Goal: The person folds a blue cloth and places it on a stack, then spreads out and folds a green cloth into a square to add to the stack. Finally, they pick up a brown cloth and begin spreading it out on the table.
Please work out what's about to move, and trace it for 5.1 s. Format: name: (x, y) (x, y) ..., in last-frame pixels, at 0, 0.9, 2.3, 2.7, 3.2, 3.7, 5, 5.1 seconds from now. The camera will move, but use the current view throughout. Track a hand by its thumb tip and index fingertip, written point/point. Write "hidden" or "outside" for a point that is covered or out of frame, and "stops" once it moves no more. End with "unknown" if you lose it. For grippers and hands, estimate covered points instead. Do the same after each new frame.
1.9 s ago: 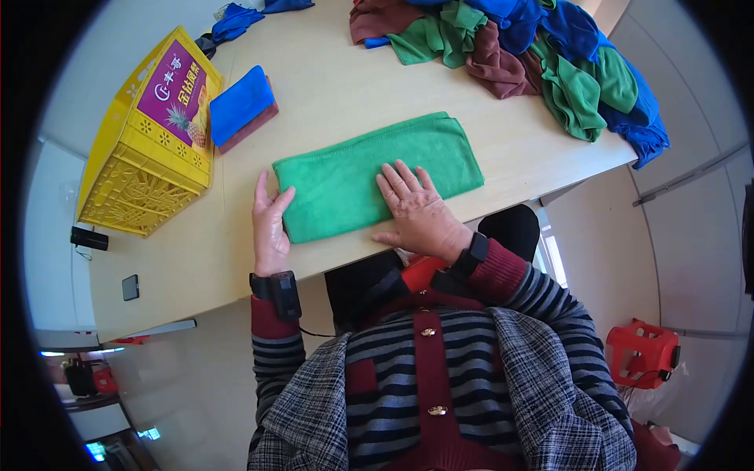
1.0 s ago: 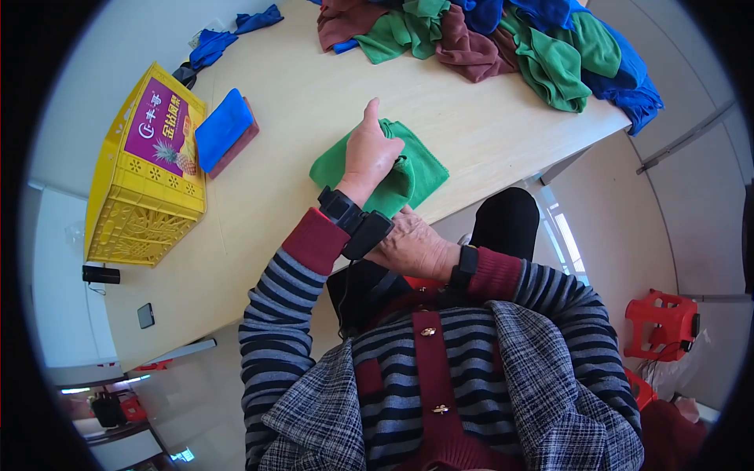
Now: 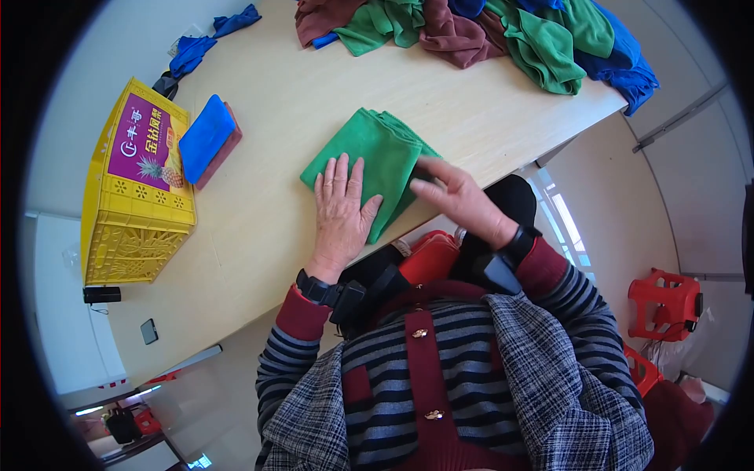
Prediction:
left hand: (380, 197)/(359, 161) (386, 202)/(363, 163) (388, 179)/(354, 142) (394, 211)/(358, 171) (368, 183)/(341, 151) (212, 280)/(369, 252) unknown
right hand: (411, 196)/(406, 162) (406, 135)/(402, 117) (369, 153)/(373, 119) (373, 154)/(373, 120) (360, 175)/(351, 141) (371, 162)/(367, 128) unknown

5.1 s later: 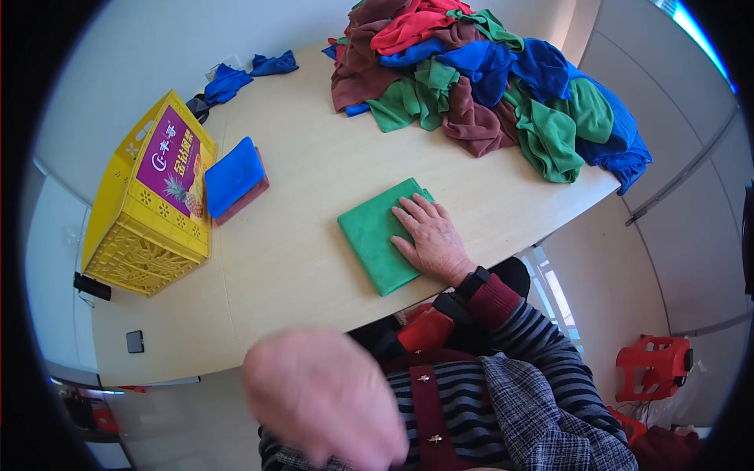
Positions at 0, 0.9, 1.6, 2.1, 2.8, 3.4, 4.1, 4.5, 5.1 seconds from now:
green cloth: (389, 235) (395, 231) (397, 231) (396, 234) (386, 235) (393, 232) (396, 256) (383, 259) (378, 257)
left hand: (314, 453)/(352, 459) (303, 238)/(343, 217) (399, 265)/(380, 226) (398, 266)/(378, 228) (388, 279)/(369, 251) (405, 245)/(385, 210) (382, 268)/(373, 231) (392, 280)/(373, 243) (407, 309)/(390, 268)
right hand: (396, 240)/(398, 208) (361, 271)/(369, 265) (384, 246)/(382, 214) (411, 228)/(414, 199) (389, 240)/(394, 222) (395, 223)/(401, 191) (412, 269)/(427, 231) (363, 260)/(359, 231) (377, 245)/(373, 215)

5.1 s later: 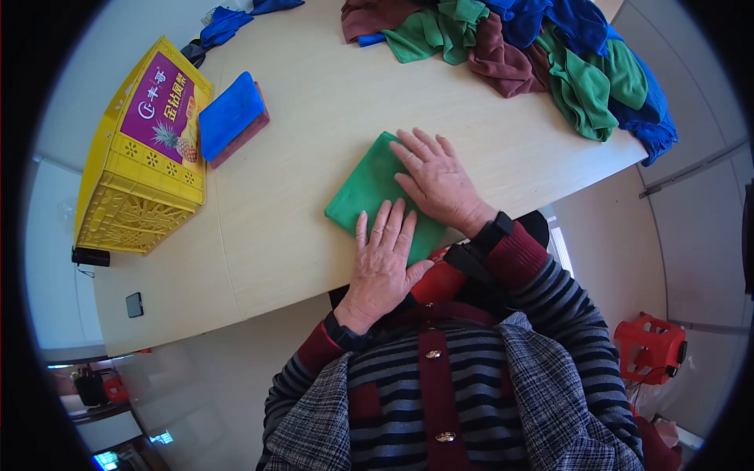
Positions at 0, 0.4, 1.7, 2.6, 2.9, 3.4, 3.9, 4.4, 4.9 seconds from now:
left hand: (425, 259)/(408, 211) (415, 273)/(411, 227) (408, 268)/(421, 243) (412, 263)/(423, 247) (413, 272)/(425, 259) (377, 247)/(378, 227) (408, 267)/(402, 244) (415, 206)/(389, 170) (417, 204)/(381, 162)
right hand: (394, 184)/(390, 148) (381, 211)/(368, 177) (409, 189)/(402, 154) (400, 201)/(390, 164) (408, 190)/(404, 153) (437, 201)/(436, 171) (416, 180)/(418, 162) (402, 196)/(403, 156) (401, 196)/(408, 149)

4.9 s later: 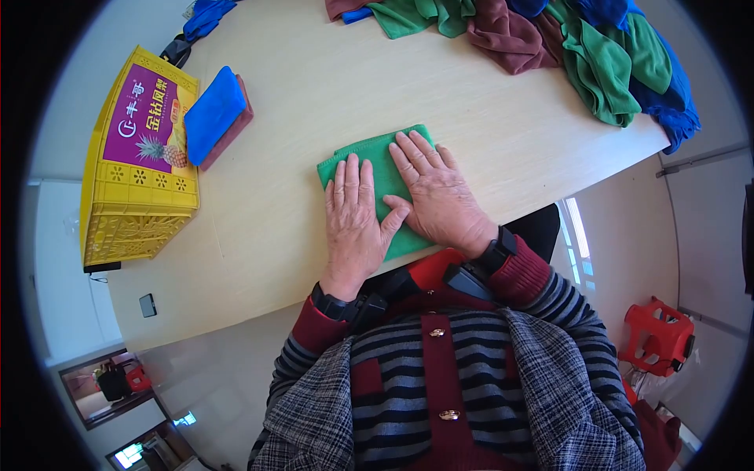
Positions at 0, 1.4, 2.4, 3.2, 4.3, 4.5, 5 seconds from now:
green cloth: (384, 194) (382, 200) (355, 220) (373, 198) (395, 187) stops
left hand: (406, 208)/(365, 161) (402, 202)/(363, 159) (310, 246)/(302, 216) (348, 239)/(318, 209) (389, 218)/(356, 175) stops
right hand: (388, 199)/(396, 144) (386, 198)/(387, 150) (408, 244)/(409, 196) unknown

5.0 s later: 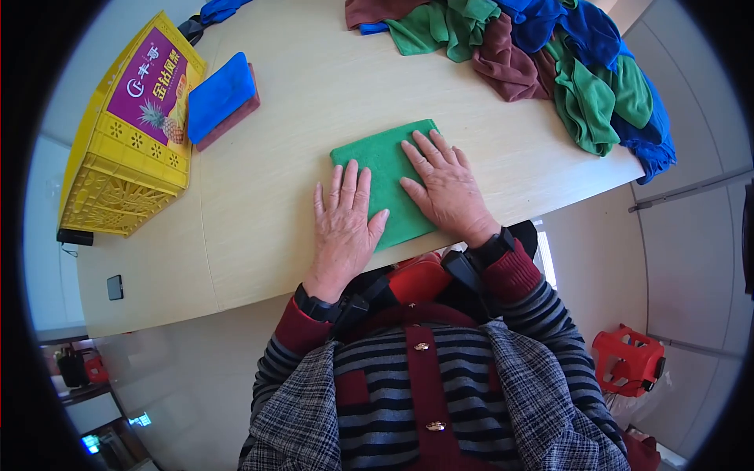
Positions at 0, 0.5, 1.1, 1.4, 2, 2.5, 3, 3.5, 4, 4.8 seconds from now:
green cloth: (394, 184) (406, 188) (422, 179) (424, 186) (402, 190) (399, 198) (404, 196) (405, 197) (397, 200) (309, 279)
right hand: (405, 180)/(408, 143) (407, 181)/(408, 141) (398, 176)/(406, 139) (416, 174)/(424, 137) (436, 192)/(444, 152) (433, 176)/(430, 143) (370, 208)/(363, 171) (398, 174)/(400, 137) (423, 191)/(427, 151) (342, 265)/(324, 228)

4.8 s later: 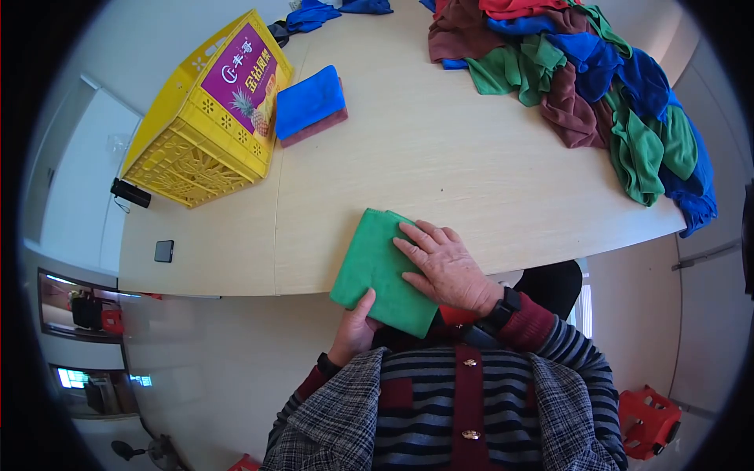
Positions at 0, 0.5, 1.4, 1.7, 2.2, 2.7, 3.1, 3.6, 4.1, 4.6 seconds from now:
green cloth: (386, 271) (314, 147) (302, 79) (283, 51) (306, 84) (308, 92) stops
green cloth: (636, 157) (636, 157) (636, 157) (636, 157) (636, 157) (636, 157) (633, 152) (711, 262) (678, 356) (606, 44)
left hand: (369, 288)/(376, 276) (282, 122)/(293, 120) (281, 76)/(293, 77) (270, 47)/(281, 49) (290, 87)/(303, 91) (381, 171)/(391, 184) (383, 219)/(392, 230) (384, 216)/(395, 227) (400, 215)/(408, 225) (384, 222)/(394, 233)
right hand: (409, 271)/(400, 235) (531, 224)/(530, 210) (532, 223)/(536, 206) (535, 222)/(539, 206) (533, 221)/(537, 208) (609, 201)/(612, 199) (647, 194)/(651, 189) unknown

